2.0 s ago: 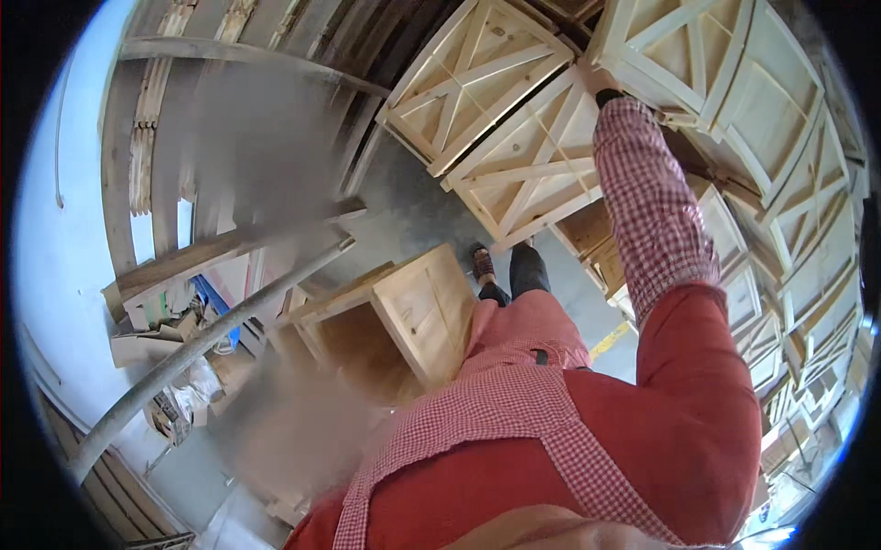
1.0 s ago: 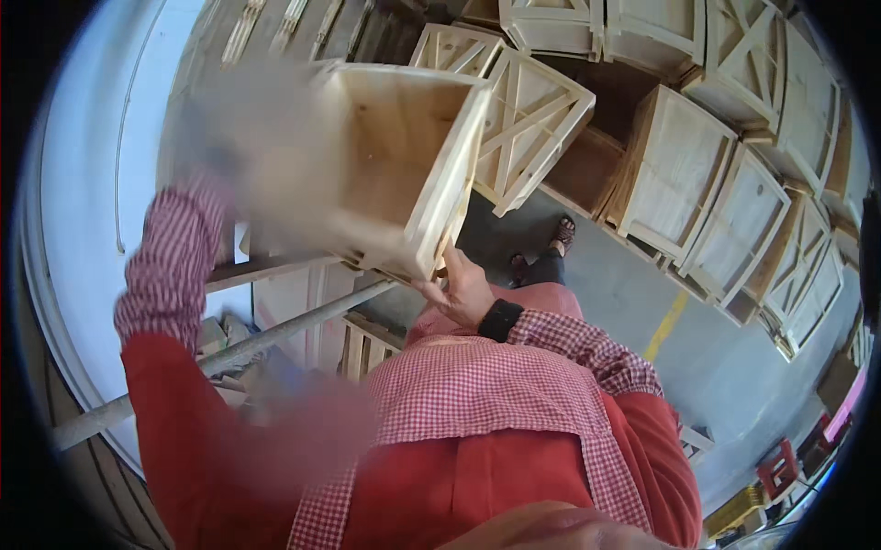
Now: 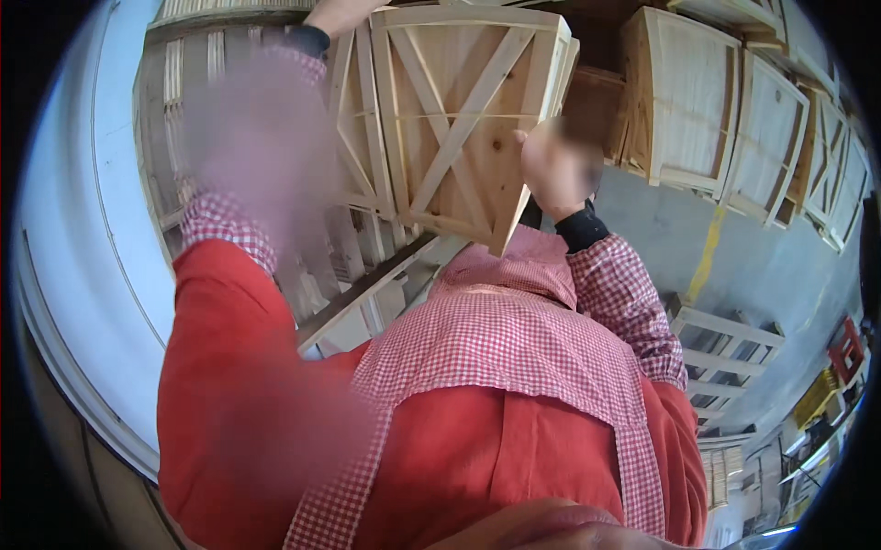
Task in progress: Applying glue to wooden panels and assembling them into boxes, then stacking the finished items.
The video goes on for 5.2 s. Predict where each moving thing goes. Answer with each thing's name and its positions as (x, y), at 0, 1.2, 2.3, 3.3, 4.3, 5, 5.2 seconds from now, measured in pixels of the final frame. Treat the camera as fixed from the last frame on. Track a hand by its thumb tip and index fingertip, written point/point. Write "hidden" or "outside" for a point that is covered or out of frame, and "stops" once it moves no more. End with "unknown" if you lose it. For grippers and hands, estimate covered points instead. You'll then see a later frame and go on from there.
wooden box with cross-braced sides: (468, 124) (596, 148) (596, 148) hidden hidden hidden hidden
red plastic stool with tan seat: (847, 351) (847, 351) (847, 351) (847, 351) (837, 367) (833, 343) (833, 344)
left hand: outside (753, 372)/(756, 356) unknown
right hand: (518, 135)/(535, 136) (740, 400)/(744, 397) unknown

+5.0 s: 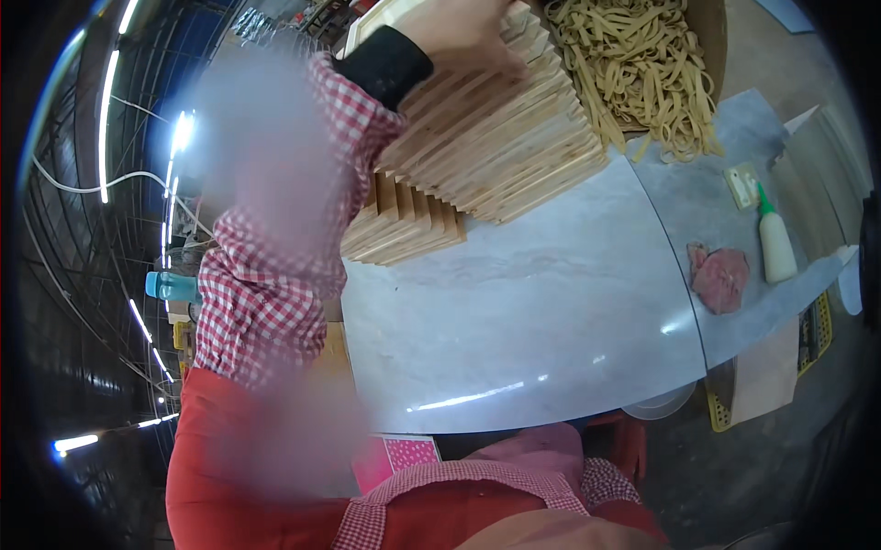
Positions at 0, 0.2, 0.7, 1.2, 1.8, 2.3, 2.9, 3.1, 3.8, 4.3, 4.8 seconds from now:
grooved wooden panel with dark knots: (392, 19) (339, 87) (224, 464) (440, 486) (463, 463) (471, 430) (473, 425) (474, 423) (463, 441) stops
grooved wooden panel with pale stripe: hidden hidden (435, 273) (535, 428) (546, 428) (545, 396) (549, 393) (552, 391) (544, 395) stops
pink rag: (719, 276) (719, 276) (719, 276) (719, 276) (719, 276) (714, 299) (594, 267) (506, 268) (721, 330) stops
white glue bottle with green nozzle: (775, 243) (775, 243) (775, 243) (775, 243) (775, 243) (775, 243) (775, 243) (775, 243) (778, 259) (727, 264) (529, 307)
left hand: (516, 55)/(526, 2) (502, 104)/(527, 45) (413, 301)/(382, 269) (416, 461)/(418, 430) (464, 468)/(472, 448) (454, 468)/(462, 451) (453, 474)/(464, 461) (454, 475)/(464, 462) (449, 474)/(460, 458) (455, 472)/(462, 456) (460, 474)/(458, 456)
right hand: (578, 448)/(584, 449) (586, 445)/(592, 447) (657, 430)/(660, 424) (613, 423)/(611, 411) (486, 340)/(493, 323) (743, 270)/(768, 250) (608, 261)/(601, 243) (524, 263)/(514, 254) (766, 269)/(795, 246) (728, 296)/(740, 267) (516, 323)/(541, 285)

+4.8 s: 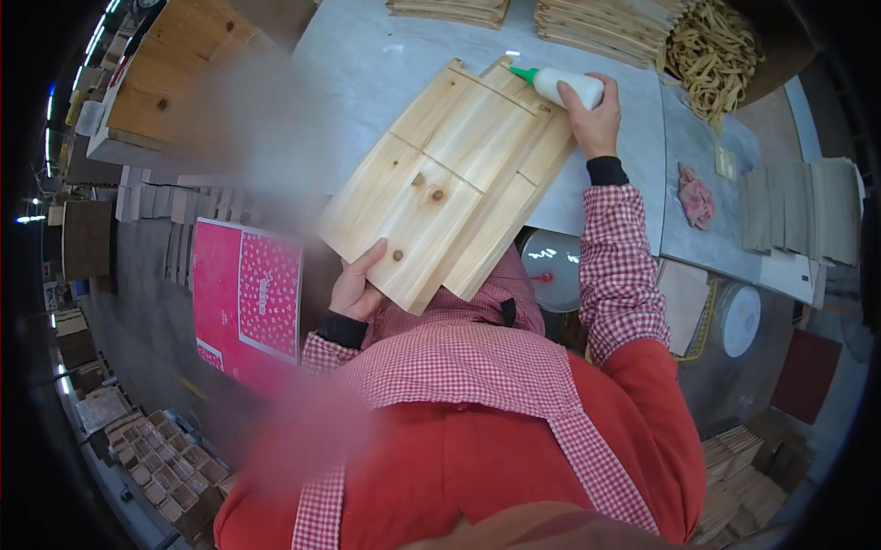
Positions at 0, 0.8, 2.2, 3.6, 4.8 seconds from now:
grooved wooden panel with dark knots: (427, 183) (434, 182) (408, 202) (427, 185) (400, 167)
white glue bottle with green nozzle: (566, 88) (633, 134) (470, 140) (608, 139) (517, 239)
left hand: (382, 246)/(377, 231) (383, 244)/(385, 233) (388, 243)/(388, 226) (370, 235)/(378, 225) (363, 193)/(370, 182)
right hand: (560, 86)/(591, 77) (624, 138)/(647, 117) (453, 152)/(482, 125) (619, 140)/(628, 145) (509, 268)/(531, 236)

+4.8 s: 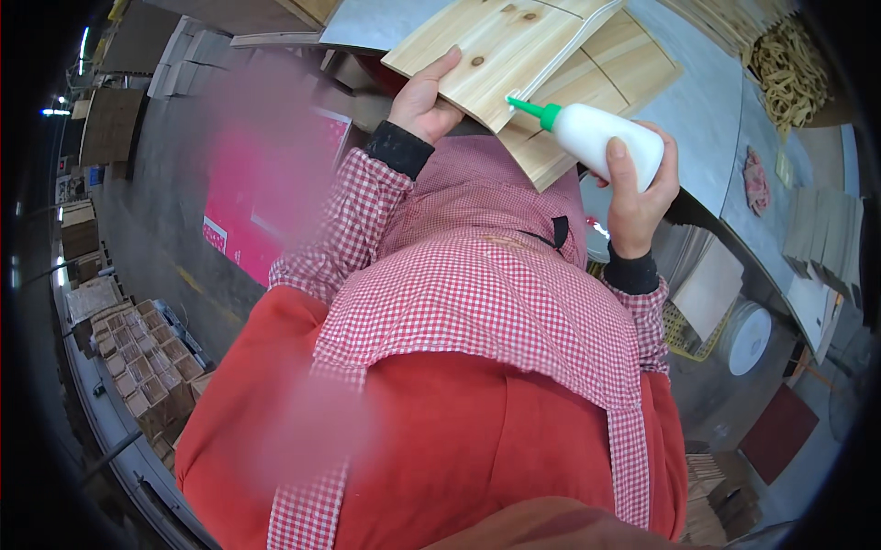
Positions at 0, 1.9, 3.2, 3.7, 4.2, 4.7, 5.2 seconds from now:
grooved wooden panel with pale stripe: (606, 85) (606, 85) (578, 75) (580, 76) (571, 57) (556, 46) (430, 6)
white glue bottle with green nozzle: (603, 142) (731, 162) (714, 154) (723, 120) (684, 147) (645, 161) (694, 128)
right hand: (615, 141)/(635, 126) (754, 180)/(747, 171) (725, 153)/(724, 156) (734, 117)/(734, 127) (700, 146)/(703, 145) (657, 159)/(670, 148) (720, 142)/(711, 129)

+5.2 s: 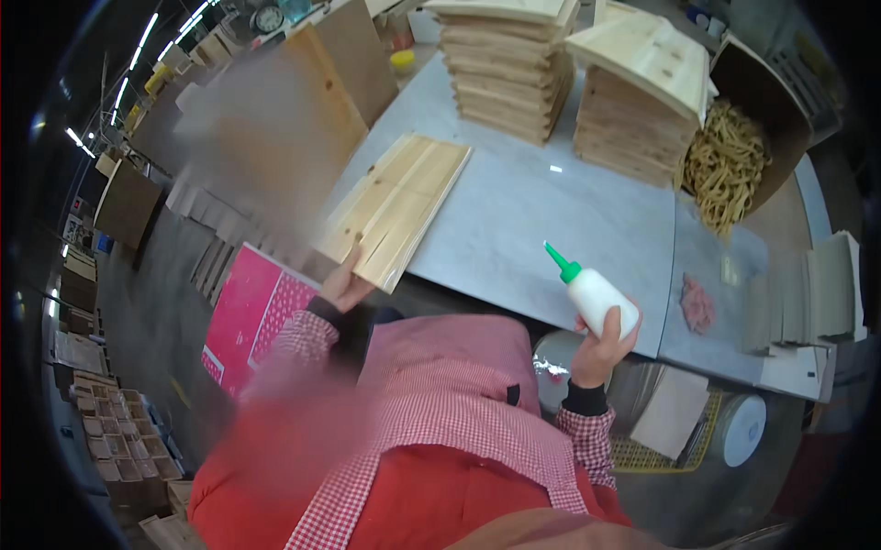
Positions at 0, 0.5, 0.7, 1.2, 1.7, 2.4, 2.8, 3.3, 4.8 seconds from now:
wide cross-braced wooden panel: (502, 5) (502, 5) outside (487, 5) (347, 52) (517, 275) (481, 287) (487, 288) (489, 286)
wide wooden panel with round knot: hidden hidden hidden (540, 18) (364, 129) (571, 315) (553, 326) stops
white glue bottle with green nozzle: (599, 300) (624, 297) (626, 304) (622, 287) (642, 294) (621, 195) (587, 204) (580, 204) (561, 264)
left hand: (359, 249)/(373, 246) (513, 32)/(554, 6) (544, 38)/(570, 27) (473, 38)/(484, 12) (298, 86)/(296, 73) (451, 305)/(461, 302) (431, 325)/(438, 316) (444, 332)/(448, 326) (468, 324)/(474, 321)
right hand: (621, 308)/(620, 292) (647, 304)/(643, 293) (645, 310)/(643, 301) (642, 292)/(632, 287) (669, 312)/(655, 292) (633, 193)/(642, 192) (604, 199)/(602, 199) (582, 199)/(604, 194) (559, 264)/(581, 247)

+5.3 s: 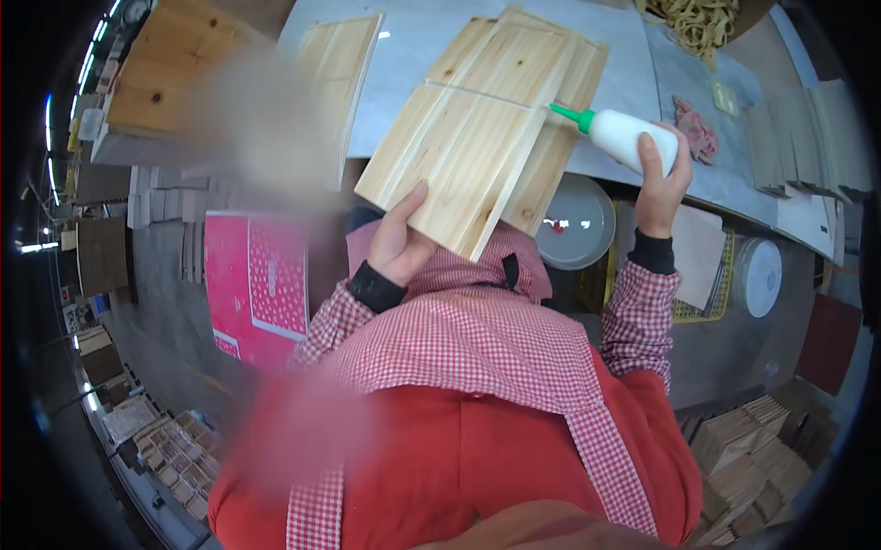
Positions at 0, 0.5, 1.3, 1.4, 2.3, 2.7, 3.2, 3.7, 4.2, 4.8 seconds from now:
wide cross-braced wooden panel: (465, 135) (467, 130) (444, 111) (439, 112) outside hidden hidden hidden hidden hidden
wide wooden panel with round knot: (553, 151) (553, 151) (553, 151) (553, 151) (553, 151) (553, 151) (553, 151) (512, 85) (502, 99) (504, 108)
white glue bottle with green nozzle: (630, 140) (636, 72) (590, 172) (580, 193) (628, 156) (641, 144) (576, 23) (609, 36) (592, 77) (616, 115)
left hand: (425, 188)/(433, 178) (415, 188)/(427, 179) (407, 146)/(421, 133) (400, 140)/(415, 129) (214, 75)/(238, 51) outside (414, 198)/(432, 202) (454, 180)/(471, 184) (467, 168)/(488, 168) (476, 173)/(492, 167)
right hand: (634, 136)/(649, 124) (648, 63)/(652, 70) (609, 165)/(618, 147) (598, 183)/(608, 161) (663, 167)/(654, 140) (670, 154)/(664, 138) (576, 16)/(599, 13) (609, 31)/(629, 22) (596, 69)/(617, 61) (617, 112)/(636, 98)

